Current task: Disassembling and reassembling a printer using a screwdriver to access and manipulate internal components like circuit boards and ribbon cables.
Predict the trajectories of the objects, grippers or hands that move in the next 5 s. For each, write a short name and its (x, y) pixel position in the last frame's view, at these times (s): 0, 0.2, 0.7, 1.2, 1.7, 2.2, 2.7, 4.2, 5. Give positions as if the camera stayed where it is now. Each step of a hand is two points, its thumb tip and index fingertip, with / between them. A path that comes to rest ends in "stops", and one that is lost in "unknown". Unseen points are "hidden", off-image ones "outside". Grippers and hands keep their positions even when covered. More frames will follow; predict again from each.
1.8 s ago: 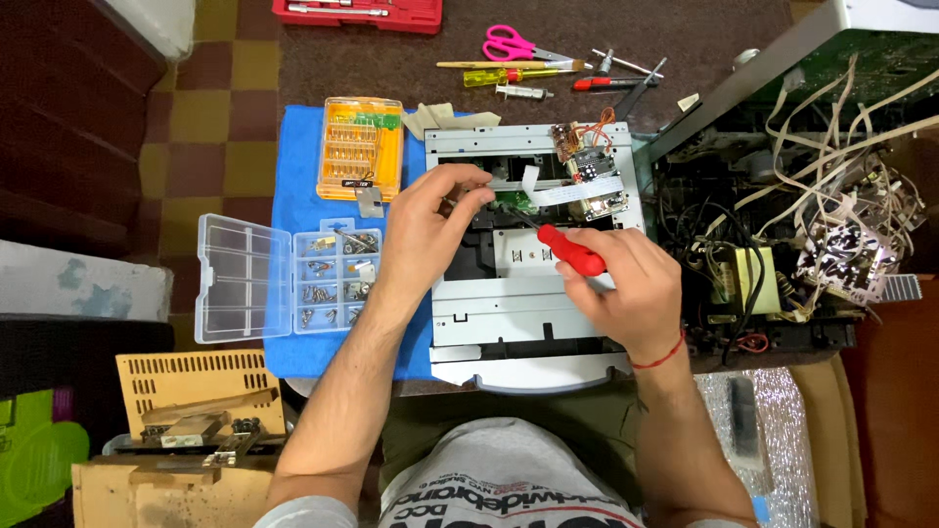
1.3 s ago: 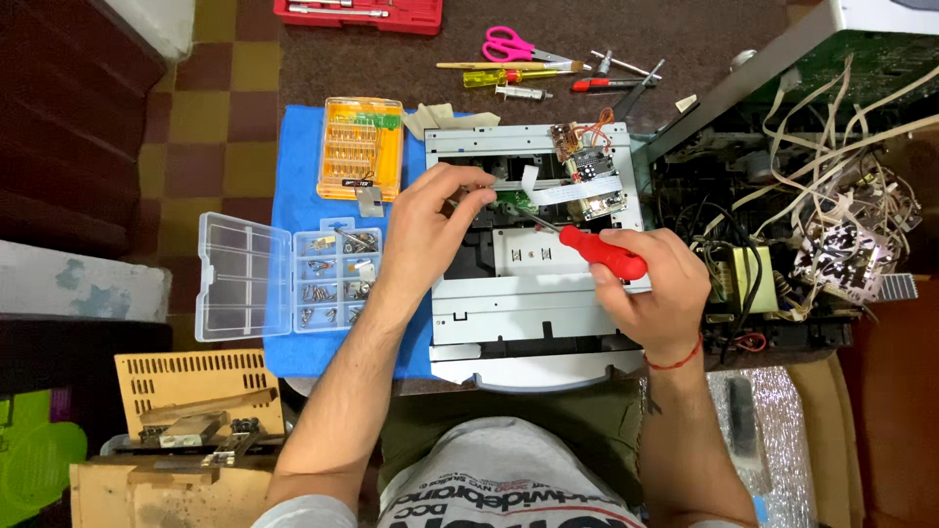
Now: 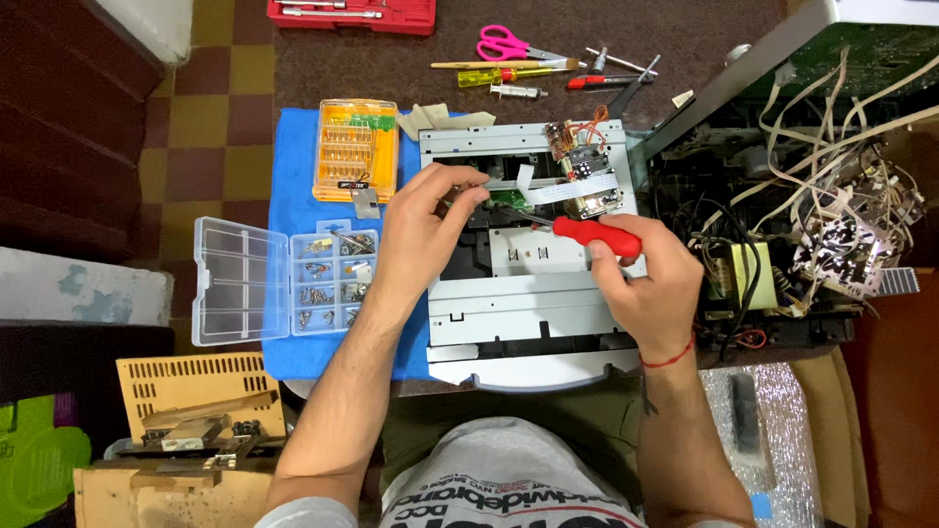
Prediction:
red-handled screwdriver: (575, 230) (565, 228) (593, 227) (571, 218) (546, 248) (556, 251) (537, 251) (559, 244) (597, 235)
left hand: (484, 186)/(485, 176) (482, 185)/(487, 176) (483, 188)/(484, 173) (467, 176)/(472, 159) (478, 182)/(482, 166) (484, 185)/(488, 174) (485, 188)/(490, 176) (484, 190)/(490, 176) (469, 183)/(471, 165)
right hand: (596, 235)/(607, 222) (581, 236)/(589, 222) (627, 233)/(638, 218) (583, 228)/(597, 200) (564, 274)/(559, 268) (566, 273)/(568, 258) (554, 272)/(551, 263) (570, 259)/(577, 241) (647, 233)/(648, 221)

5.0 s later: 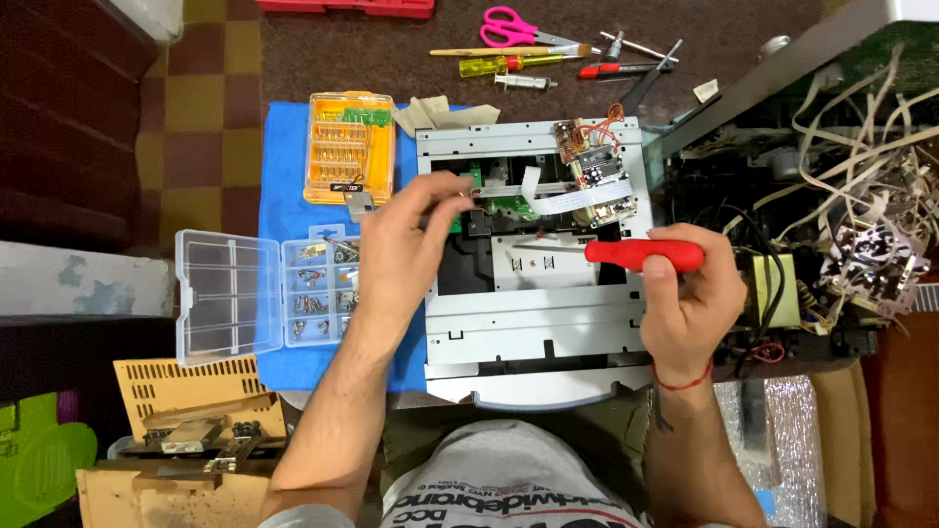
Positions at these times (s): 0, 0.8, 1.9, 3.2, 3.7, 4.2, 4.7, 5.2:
red-handled screwdriver: (607, 252) (608, 257) (610, 258) (590, 195) (566, 198) (565, 199) (561, 198) (556, 189)
left hand: (468, 197)/(470, 179) (494, 207)/(498, 205) (506, 213)/(502, 212) (495, 222)/(494, 211) stops
right hand: (663, 255)/(664, 238) (656, 256)/(658, 244) (656, 253)/(656, 243) (614, 186)/(620, 162) (573, 201)/(583, 178) (571, 201)/(582, 179) (567, 199)/(569, 181) (556, 191)/(568, 162)

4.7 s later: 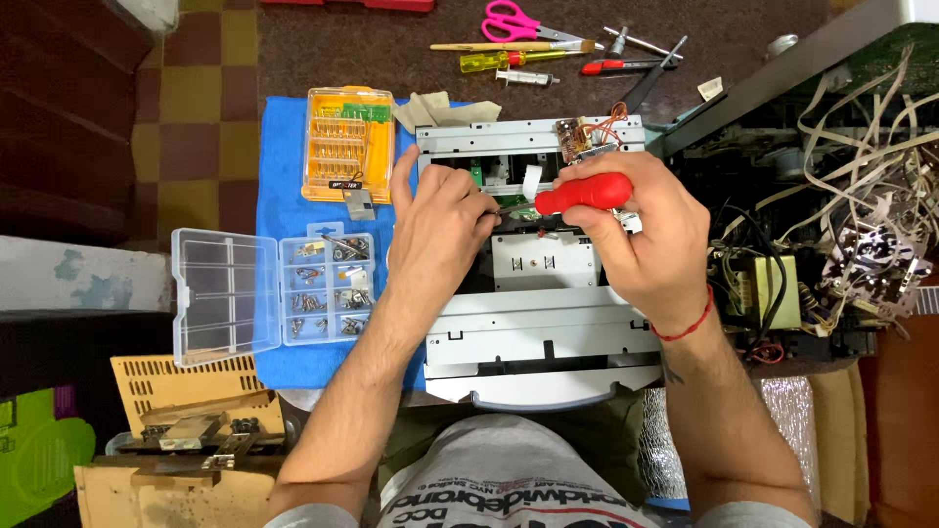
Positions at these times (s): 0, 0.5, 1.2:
red-handled screwdriver: (563, 198) (558, 189) (513, 171)
right hand: (569, 199)/(571, 181) (558, 191)/(571, 162) (524, 172)/(490, 119)

